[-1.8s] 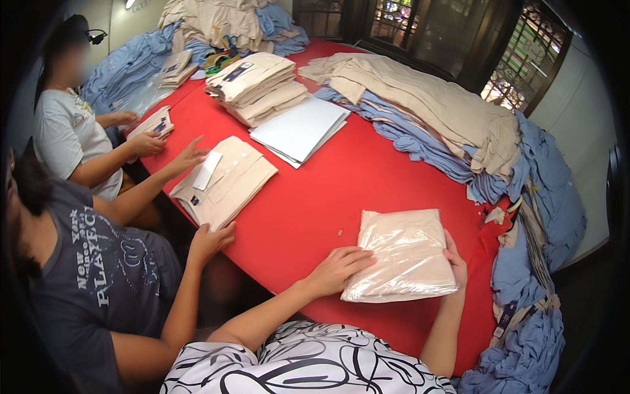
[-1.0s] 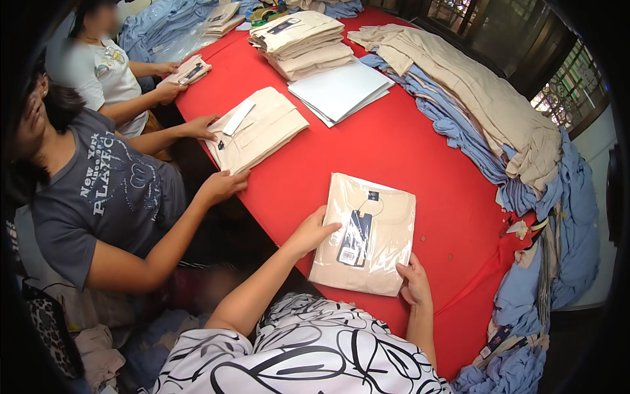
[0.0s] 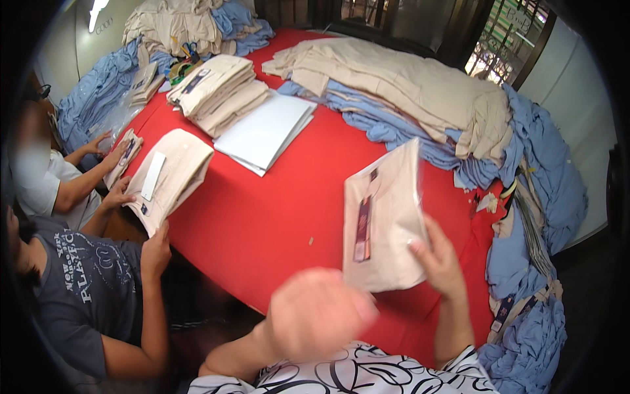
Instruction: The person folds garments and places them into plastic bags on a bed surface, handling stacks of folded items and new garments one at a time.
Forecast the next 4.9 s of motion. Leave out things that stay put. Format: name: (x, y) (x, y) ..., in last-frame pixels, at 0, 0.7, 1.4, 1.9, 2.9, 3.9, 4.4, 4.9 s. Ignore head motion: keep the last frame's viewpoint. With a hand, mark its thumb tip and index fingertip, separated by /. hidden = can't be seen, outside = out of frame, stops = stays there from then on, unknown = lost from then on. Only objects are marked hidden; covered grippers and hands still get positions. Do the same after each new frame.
beige shirt packed in plastic: (384, 219) (269, 52) stops
beige long-sleeved shirt with tag: (404, 77) (404, 77) (404, 77) (404, 77) (404, 77) (424, 192) (350, 283) (403, 326)
left hand: (357, 315)/(366, 303) (313, 266)/(305, 245) (295, 258)/(295, 238) (377, 268)/(389, 253) (434, 192)/(439, 182) (404, 326)/(411, 324) (397, 233)/(389, 220) (301, 316)/(321, 276)
right hand: (413, 243)/(413, 212) (287, 76)/(292, 65) unknown

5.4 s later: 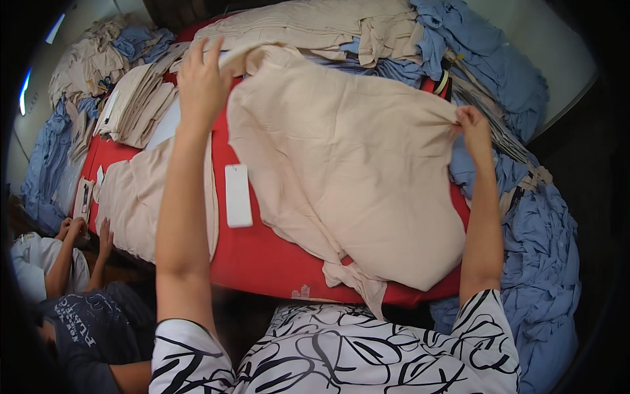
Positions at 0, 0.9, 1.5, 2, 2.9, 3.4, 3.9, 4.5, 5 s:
beige long-sleeved shirt with tag: (349, 163) (335, 202) (332, 205) (338, 206) (342, 190) (346, 199) stops
cardboard insert sheet: hidden hidden hidden hidden hidden (479, 104) (477, 103) (258, 204) (250, 207)
left hand: (230, 64)/(220, 37) (257, 268)/(258, 259) (240, 280)/(236, 264) (219, 249)/(218, 233) (257, 152)/(245, 138) (265, 160)/(250, 143) (264, 178)/(256, 162) (221, 239)/(220, 238) (218, 240)/(218, 236)
right hand: (456, 109)/(455, 110) (444, 262)/(459, 243) (470, 264)/(473, 253) (438, 240)/(449, 223) (422, 135)/(427, 127) (482, 124)/(489, 124) (497, 124)/(499, 121) (313, 167)/(313, 161) (296, 162)/(294, 156)

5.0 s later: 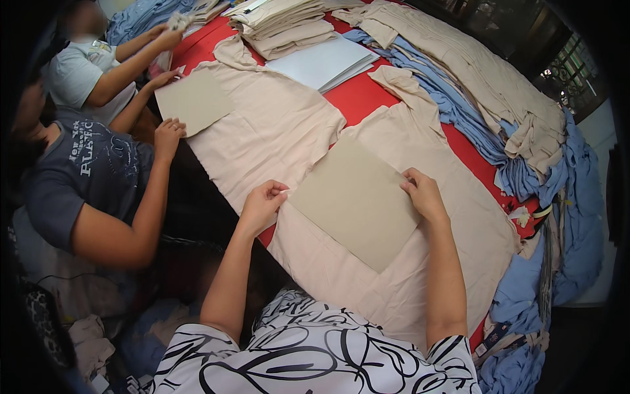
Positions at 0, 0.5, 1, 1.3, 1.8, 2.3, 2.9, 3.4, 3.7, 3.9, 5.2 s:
beige long-sleeved shirt with tag: (404, 251) (404, 251) (412, 250) (391, 234) (394, 261) (396, 269) (385, 267) (382, 265) (383, 265) (381, 261) (410, 251)
cardboard insert sheet: (356, 202) (359, 200) (337, 184) (337, 184) (337, 184) (337, 184) (337, 184) (337, 184) (337, 184) (337, 184) hidden
left hand: (285, 195)/(287, 191) (368, 223)/(367, 186) (373, 225)/(367, 182) (364, 215)/(359, 181) (342, 207)/(346, 192) (343, 206)/(343, 193) (332, 209)/(337, 197) (344, 216)/(351, 192) (336, 218)/(351, 186) (324, 212)/(344, 188) (341, 174)/(345, 166)
right hand: (403, 185)/(404, 178) (402, 188)/(404, 182) (433, 138)/(442, 134) (402, 137)/(398, 125) (461, 221)/(461, 205) (481, 324)/(491, 314) (446, 280)/(470, 269) (453, 279)/(454, 272) (345, 327)/(342, 325) (309, 315)/(322, 310) (493, 327)/(496, 328)

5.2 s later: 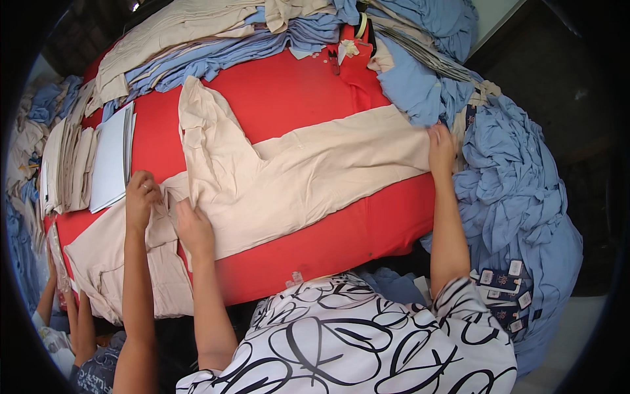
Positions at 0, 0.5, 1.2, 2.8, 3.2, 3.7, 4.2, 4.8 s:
beige long-sleeved shirt with tag: (300, 177) (298, 190) (264, 195) (293, 186) (302, 185) (309, 184) (289, 188) (282, 191)
left hand: (195, 207)/(190, 200) (200, 216)/(196, 211) (204, 202)/(197, 204) (251, 198)/(245, 183) (265, 198)/(250, 175) (311, 204)/(299, 174) (313, 201)/(307, 177) (328, 139)/(321, 125)
right hand: (431, 131)/(434, 128) (399, 149)/(407, 132) (187, 142)/(175, 141) (292, 218)/(282, 180) (409, 157)/(417, 142) (414, 155)/(420, 147) (384, 162)/(389, 157) (383, 130)/(378, 130)

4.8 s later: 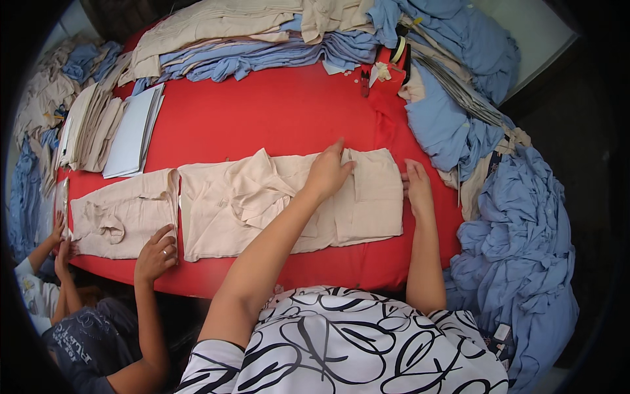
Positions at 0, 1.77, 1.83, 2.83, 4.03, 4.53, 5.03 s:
beige long-sleeved shirt with tag: (290, 202) (230, 208) (228, 211) (298, 174) (297, 185) (265, 191) (295, 209)
cardboard insert sheet: hidden hidden hidden hidden hidden (273, 174) (290, 150)
left hand: (347, 162)/(344, 146) (189, 197)/(182, 194) (186, 202)/(177, 200) (244, 205)/(232, 204) (249, 219)/(239, 212) (187, 160)/(195, 127) (248, 150)/(248, 147)
right hand: (406, 165)/(402, 163) (308, 214)/(305, 194) (296, 216)/(296, 193) (261, 214)/(255, 184) (320, 249)/(334, 225) (390, 190)/(384, 173) (336, 142)/(337, 135)

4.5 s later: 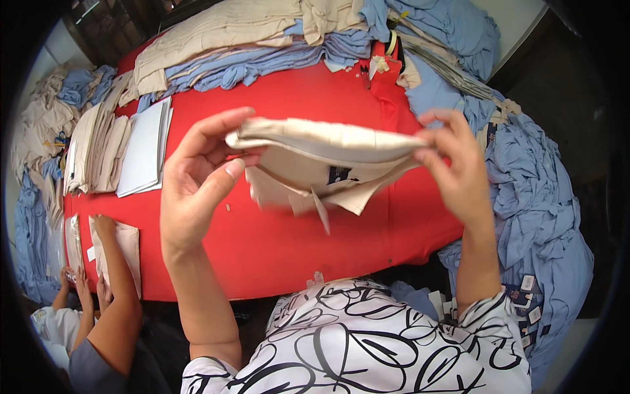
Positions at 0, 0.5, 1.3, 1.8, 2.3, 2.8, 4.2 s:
beige long-sleeved shirt with tag: (325, 163) (324, 199) (325, 200) (321, 198) (321, 191) stops
cardboard insert sheet: (330, 148) (311, 142) (314, 142) (319, 144) (339, 159) stops
clear plastic bag: hidden hidden hidden hidden (380, 373) (380, 373) (351, 382)
left hand: (243, 144)/(245, 115) (269, 147)/(267, 146) (282, 161)/(272, 157) (307, 190)/(297, 177) (324, 184)/(317, 171) (380, 352)/(383, 348) (377, 365)/(392, 343)
right hand: (417, 158)/(410, 144) (351, 132)/(350, 125) (353, 136)/(351, 131) (335, 205)/(334, 187) (411, 333)/(417, 336) (410, 355)/(428, 359) outside

